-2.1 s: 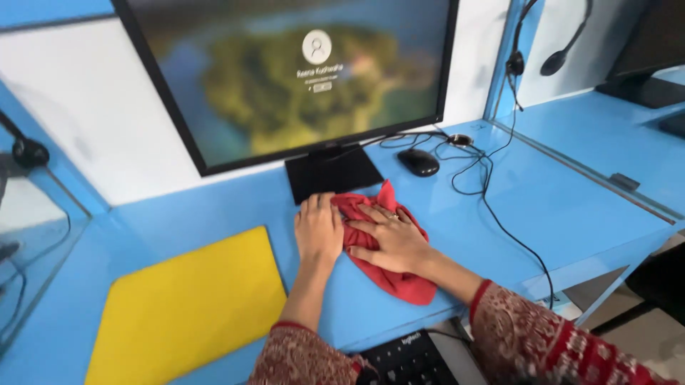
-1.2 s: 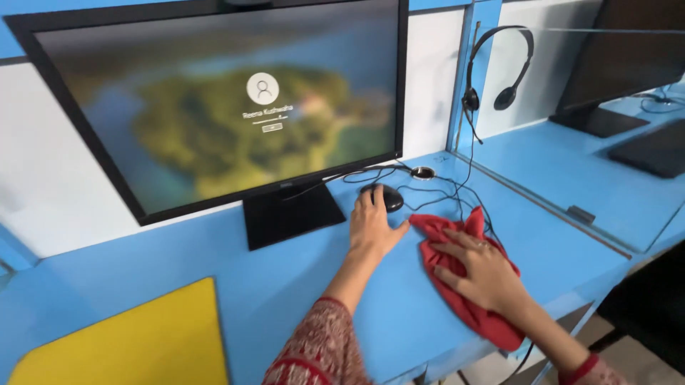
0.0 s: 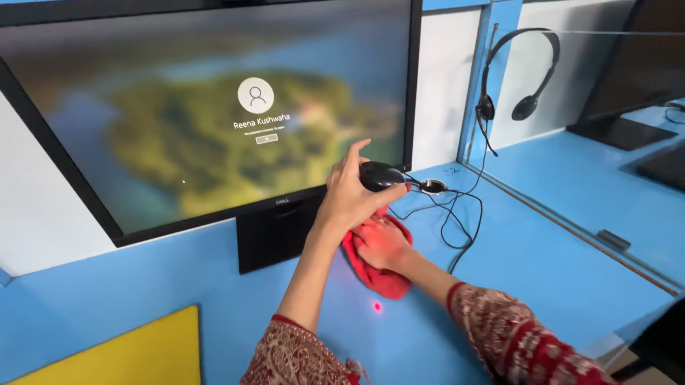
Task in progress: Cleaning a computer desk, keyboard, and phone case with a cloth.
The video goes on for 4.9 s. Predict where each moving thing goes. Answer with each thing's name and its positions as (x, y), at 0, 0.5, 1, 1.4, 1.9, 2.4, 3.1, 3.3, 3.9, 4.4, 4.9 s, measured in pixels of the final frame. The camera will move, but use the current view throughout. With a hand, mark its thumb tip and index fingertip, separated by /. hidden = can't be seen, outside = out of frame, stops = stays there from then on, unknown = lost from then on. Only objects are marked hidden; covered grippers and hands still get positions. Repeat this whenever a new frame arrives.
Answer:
red cloth: (378, 257) (386, 230) (464, 225) (490, 235) (442, 212) (468, 181) (479, 180) (492, 185) (504, 235) (625, 277) (533, 340)
black computer mouse: (382, 176) (375, 172) (387, 204) (398, 233) (390, 238) (391, 241) (394, 236) (390, 236) (387, 234) (381, 230) (381, 230)
thin black headset cable: (462, 252) (462, 252) (462, 252) (462, 252) (462, 252) (462, 252) (462, 252) (462, 252) (462, 252) (462, 252) (486, 286)
left hand: (404, 192)/(366, 139) (400, 185)/(353, 128) (409, 221)/(365, 157) (418, 250)/(381, 190) (411, 252)/(371, 199) (411, 256)/(369, 202) (415, 252)/(370, 200) (413, 252)/(368, 201) (407, 252)/(374, 205) (485, 321)/(521, 295) (468, 284)/(477, 276)
right hand: (358, 240)/(348, 225) (360, 203)/(368, 182) (447, 211)/(444, 197) (463, 224)/(458, 208) (425, 207)/(417, 192) (461, 165)/(449, 152) (460, 171)/(452, 162) (473, 174)/(468, 163) (492, 224)/(474, 209) (597, 257)/(594, 234) (505, 320)/(498, 292)

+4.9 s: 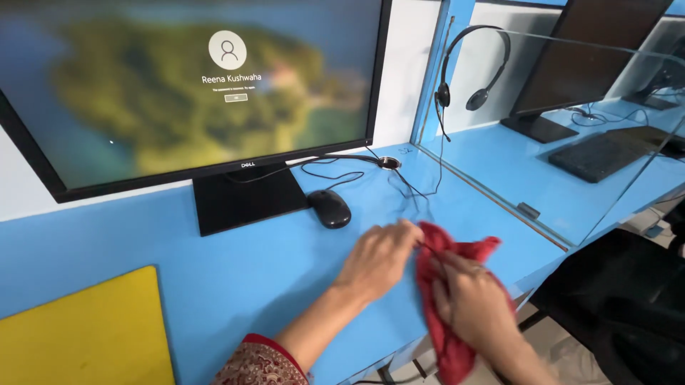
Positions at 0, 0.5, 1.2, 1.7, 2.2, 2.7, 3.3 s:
red cloth: (458, 297) (425, 216) (523, 267) (444, 183) (425, 160) (489, 204) (545, 261)
thin black headset cable: (421, 243) (415, 236) (386, 235) (383, 235) (387, 239) (382, 237) (404, 239)
left hand: (409, 251)/(416, 244) (411, 242)/(410, 221) (390, 253)/(379, 216) (390, 253)/(377, 219) (395, 252)/(381, 221) (391, 254)/(380, 224) (391, 251)/(390, 216)
right hand: (437, 282)/(433, 259) (400, 211)/(400, 194) (497, 247)/(497, 227) (424, 176)/(424, 166) (408, 155)/(412, 147) (465, 195)/(465, 177) (512, 239)/(525, 225)

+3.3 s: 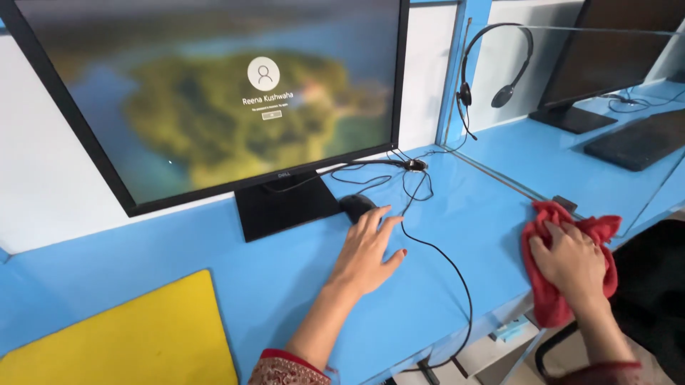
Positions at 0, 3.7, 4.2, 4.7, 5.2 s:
red cloth: (567, 260) (433, 246) (489, 245) (421, 245) (430, 211)
left hand: (402, 253)/(399, 218) (403, 251)/(383, 208) (386, 264)/(373, 229) (377, 270)/(369, 232) (376, 271)/(369, 237)

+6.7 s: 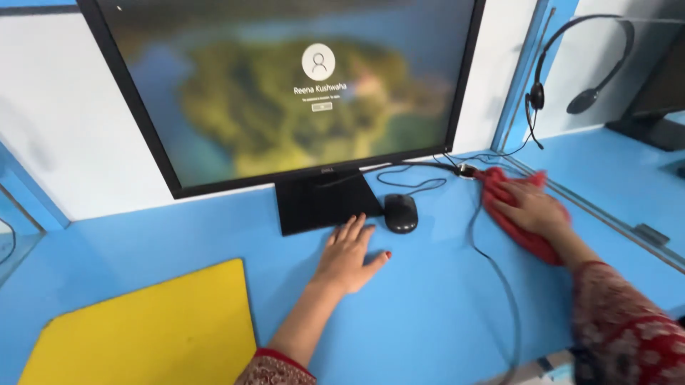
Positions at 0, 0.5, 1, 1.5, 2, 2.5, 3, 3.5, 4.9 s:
red cloth: (524, 213) (538, 253) (495, 231) (533, 225) (523, 226) (454, 233) (449, 249) (510, 253) (532, 302)
right hand: (494, 201)/(503, 180) (503, 242)/(516, 214) (467, 223)/(475, 197) (498, 213)/(516, 191) (485, 214)/(501, 190) (421, 226)/(431, 198) (413, 251)/(421, 214) (491, 247)/(485, 214) (497, 293)/(510, 260)

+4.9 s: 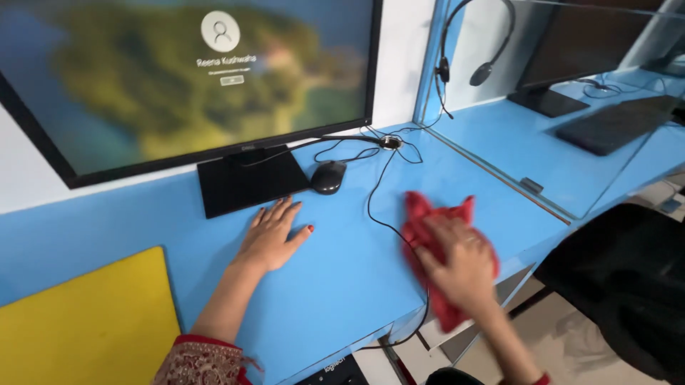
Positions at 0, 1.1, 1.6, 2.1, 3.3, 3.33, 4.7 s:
red cloth: (447, 255) (495, 236) (495, 236) (495, 236) (495, 236) (495, 236) (380, 258)
light blue phone case box: hidden hidden (497, 300) (498, 304) (381, 262) (379, 264) (338, 237)
left hand: (309, 228)/(297, 201) (308, 227)/(299, 199) (308, 228)/(299, 201) (308, 226)/(298, 199) (373, 256)/(376, 245) (375, 258)/(377, 246) (322, 223)/(330, 210)
right hand: (420, 251)/(430, 221) (509, 280)/(512, 278) (480, 304)/(496, 278) (527, 297)/(530, 289) (417, 199)/(410, 181) (416, 200)/(409, 180) (340, 267)/(324, 218)

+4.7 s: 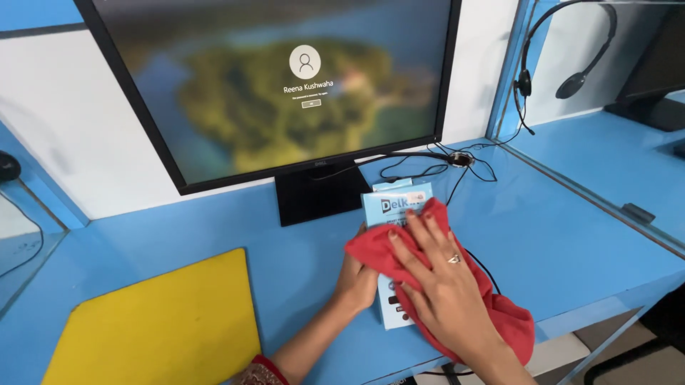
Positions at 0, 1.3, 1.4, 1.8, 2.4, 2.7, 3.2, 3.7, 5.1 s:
red cloth: (447, 280) (461, 279) (458, 282) (459, 282) (432, 289) (410, 307) (448, 290) (427, 313) (492, 278)
light blue phone case box: (402, 255) (413, 266) (410, 265) (402, 261) (393, 260) (386, 250) (387, 253) (380, 248) (434, 275)
left hand: (387, 240)/(395, 226) (391, 251)/(419, 256) (388, 244)/(420, 256) (358, 224)/(408, 235) (342, 225)/(400, 224) (337, 215)/(402, 209) (342, 216)/(408, 216) (331, 214)/(399, 208) (410, 318)/(428, 243)
right hand: (404, 285)/(391, 235) (439, 244)/(446, 228) (433, 249)/(437, 229) (441, 252)/(437, 225) (415, 286)/(399, 251) (382, 331)/(361, 306) (433, 281)/(420, 256) (389, 329)/(371, 312) (489, 234)/(493, 210)

